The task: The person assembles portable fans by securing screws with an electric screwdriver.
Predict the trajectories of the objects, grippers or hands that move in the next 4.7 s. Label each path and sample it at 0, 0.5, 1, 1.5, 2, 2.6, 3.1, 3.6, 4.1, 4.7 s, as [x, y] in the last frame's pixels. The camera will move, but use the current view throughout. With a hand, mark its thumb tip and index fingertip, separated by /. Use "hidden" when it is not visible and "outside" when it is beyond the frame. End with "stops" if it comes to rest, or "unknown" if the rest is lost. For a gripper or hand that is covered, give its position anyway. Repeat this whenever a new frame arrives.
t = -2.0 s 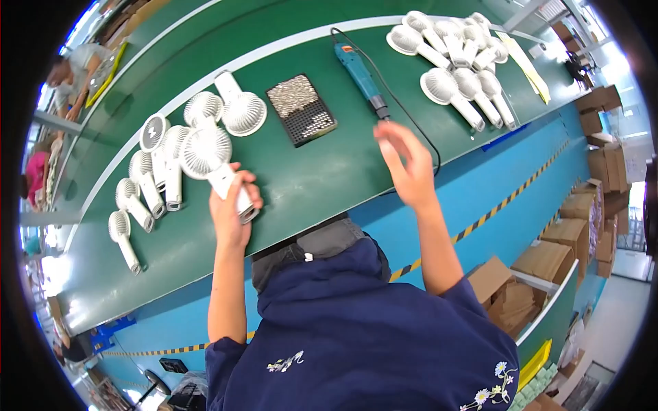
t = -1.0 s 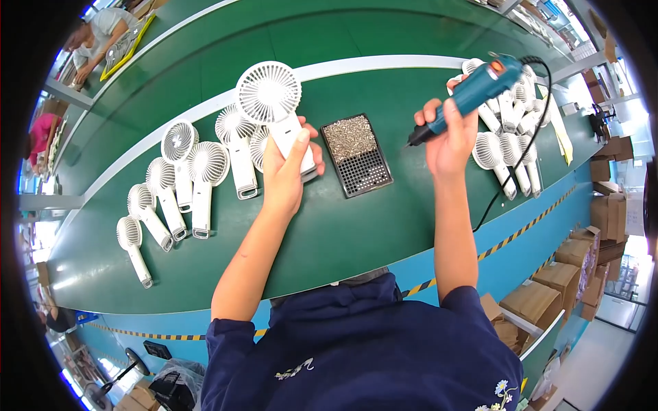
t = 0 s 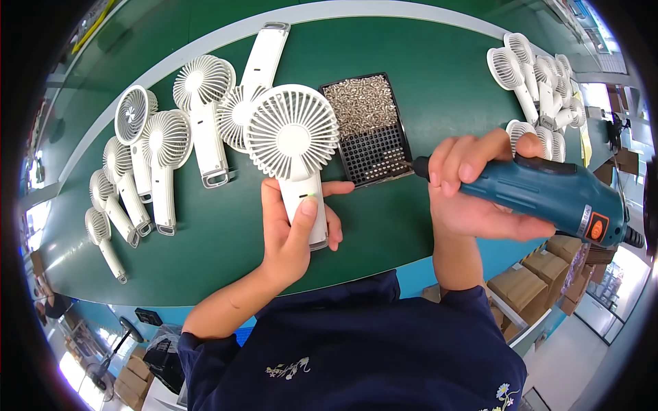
white handheld fan: [298, 166] [287, 162] [290, 159] [275, 151] [278, 148] [263, 152] [248, 169] [246, 171] [251, 159] [253, 158]
teal electric screwdriver: [526, 190] [521, 185] [524, 182] [517, 169] [513, 162] [516, 160] [507, 168] [510, 170] [546, 201] [490, 253]
left hand: [310, 196]/[302, 180] [315, 195]/[293, 177] [320, 190]/[296, 174] [308, 178]/[287, 166] [312, 179]/[291, 160] [299, 182]/[306, 142] [304, 191]/[289, 146] [303, 192]/[285, 147] [308, 183]/[295, 142] [313, 182]/[299, 140]
right hand: [552, 251]/[535, 138] [549, 244]/[528, 132] [555, 243]/[528, 122] [551, 231]/[508, 105] [548, 230]/[496, 105] [532, 232]/[470, 104] [487, 224]/[439, 122] [495, 221]/[447, 123] [561, 267]/[541, 134] [537, 322]/[543, 167]

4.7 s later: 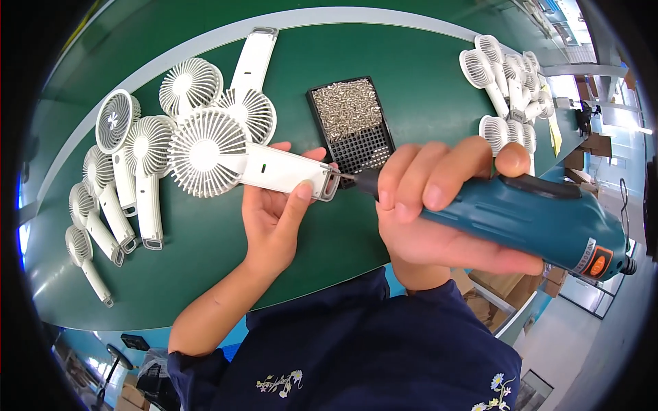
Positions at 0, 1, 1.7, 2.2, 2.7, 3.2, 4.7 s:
teal electric screwdriver: [499, 213] [498, 190] [490, 238] [489, 248] [508, 220] [500, 180] [496, 228]
right hand: [537, 282]/[526, 146] [546, 249]/[509, 116] [507, 315]/[487, 184] [499, 321]/[481, 199] [546, 280]/[543, 175] [517, 250]/[478, 128] [532, 284]/[521, 181]

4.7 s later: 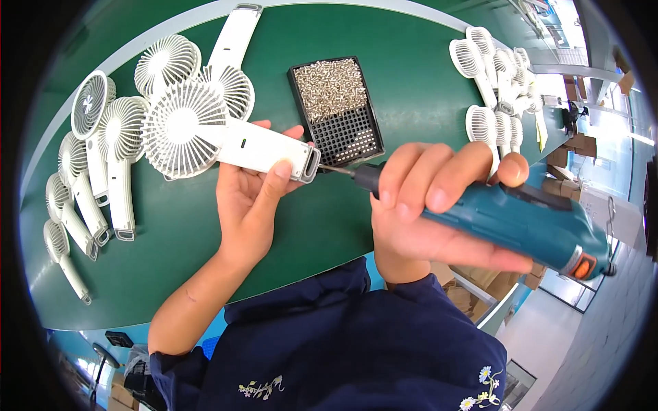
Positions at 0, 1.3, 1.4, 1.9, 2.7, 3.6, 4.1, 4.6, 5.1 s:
white handheld fan: [222, 140] [217, 142] [221, 148] [209, 185] [219, 188] [217, 198] [217, 185] stops
teal electric screwdriver: [493, 217] [508, 205] [464, 175] [339, 208] [333, 214] [330, 222] [432, 210] [430, 343] [381, 359]
left hand: [282, 159]/[266, 122] [277, 170]/[265, 127] [269, 194]/[266, 142] [261, 226]/[238, 174] [235, 212]/[247, 192] [239, 229]/[246, 203] [238, 214]/[238, 190] [238, 208]/[239, 186] [239, 206]/[245, 181]
right hand: [528, 277]/[524, 167] [544, 256]/[521, 152] [441, 209]/[406, 142] [289, 245]/[296, 225] [283, 241]/[289, 231] [280, 249]/[284, 237] [482, 237]/[401, 184] [452, 352]/[413, 342] [414, 377]/[347, 344]

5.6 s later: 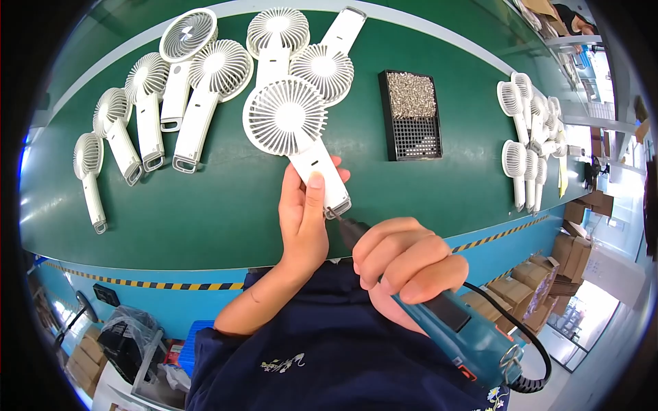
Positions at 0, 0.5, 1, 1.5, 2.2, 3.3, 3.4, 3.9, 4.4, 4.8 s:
white handheld fan: [303, 145] [304, 144] [300, 146] [260, 165] [297, 134] [557, 194] [553, 181] stops
teal electric screwdriver: [434, 308] [444, 304] [439, 306] [374, 220] [404, 222] [544, 229] [538, 219] [548, 228] [564, 232] [542, 131]
white handheld fan: [329, 57] [329, 57] [329, 57] [329, 57] [329, 57] [329, 57] [329, 57] [315, 65] [325, 171] [336, 187]
left hand: [315, 173]/[321, 152] [316, 171]/[323, 153] [314, 174]/[318, 152] [296, 195]/[294, 156] [341, 161]/[344, 138] [331, 205]/[335, 188] [320, 174]/[320, 156] [347, 40]/[342, 5] [364, 141]/[347, 97] [360, 136]/[355, 113]
right hand: [444, 318]/[407, 290] [437, 299]/[419, 287] [461, 341]/[412, 281] [335, 237]/[340, 219] [359, 224]/[360, 222] [546, 215]/[543, 216] [543, 204]/[540, 204] [560, 223]/[552, 219] [567, 267]/[570, 201] [557, 168]/[533, 95]

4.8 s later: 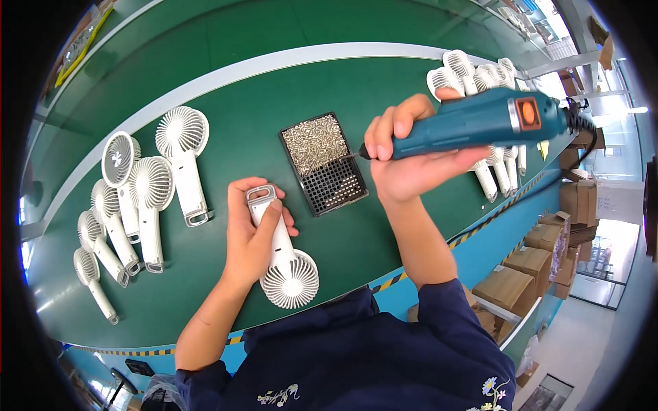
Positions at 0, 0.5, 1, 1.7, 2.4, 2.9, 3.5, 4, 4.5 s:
teal electric screwdriver: [465, 125] [456, 124] [432, 145] [419, 144] [424, 182] [389, 187] [379, 202] [364, 215] [453, 158]
white handheld fan: [280, 249] [286, 254] [289, 256] [288, 255] [289, 251] [291, 250] [293, 249] [290, 249] [287, 252]
left hand: [277, 202]/[268, 181] [285, 206]/[292, 200] [304, 222]/[302, 196] [305, 220]/[303, 214] [304, 219]/[288, 172] [301, 214]/[285, 175] [298, 213]/[286, 180] [295, 213]/[278, 180] [290, 209]/[280, 184]
right hand: [500, 163]/[441, 86] [488, 152]/[433, 94] [481, 159]/[429, 100] [473, 155]/[407, 102] [484, 223]/[377, 128] [457, 232]/[357, 124] [440, 251]/[336, 139] [380, 239]/[315, 162] [488, 200]/[437, 103]

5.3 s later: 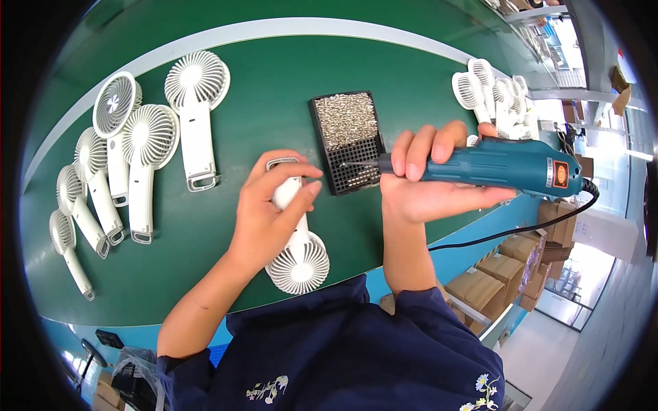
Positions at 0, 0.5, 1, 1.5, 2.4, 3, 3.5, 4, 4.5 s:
teal electric screwdriver: [483, 165] [477, 149] [475, 168] [466, 167] [476, 182] [434, 214] [442, 195] [383, 126] [352, 242]
white handheld fan: [294, 230] [298, 230] [298, 231] [299, 229] [300, 230] [300, 231] [300, 231] [298, 256] [287, 309]
left hand: [316, 187]/[317, 175] [318, 188]/[319, 166] [325, 192]/[320, 170] [322, 189]/[321, 181] [323, 197]/[315, 143] [318, 190]/[305, 137] [318, 187]/[302, 139] [338, 226]/[302, 133] [335, 305]/[346, 238]
right hand: [514, 206]/[489, 122] [501, 184]/[457, 104] [510, 203]/[476, 122] [501, 198]/[469, 117] [513, 218]/[482, 123] [467, 270]/[364, 130] [465, 239]/[387, 107] [341, 189]/[350, 146] [342, 284]/[340, 256]

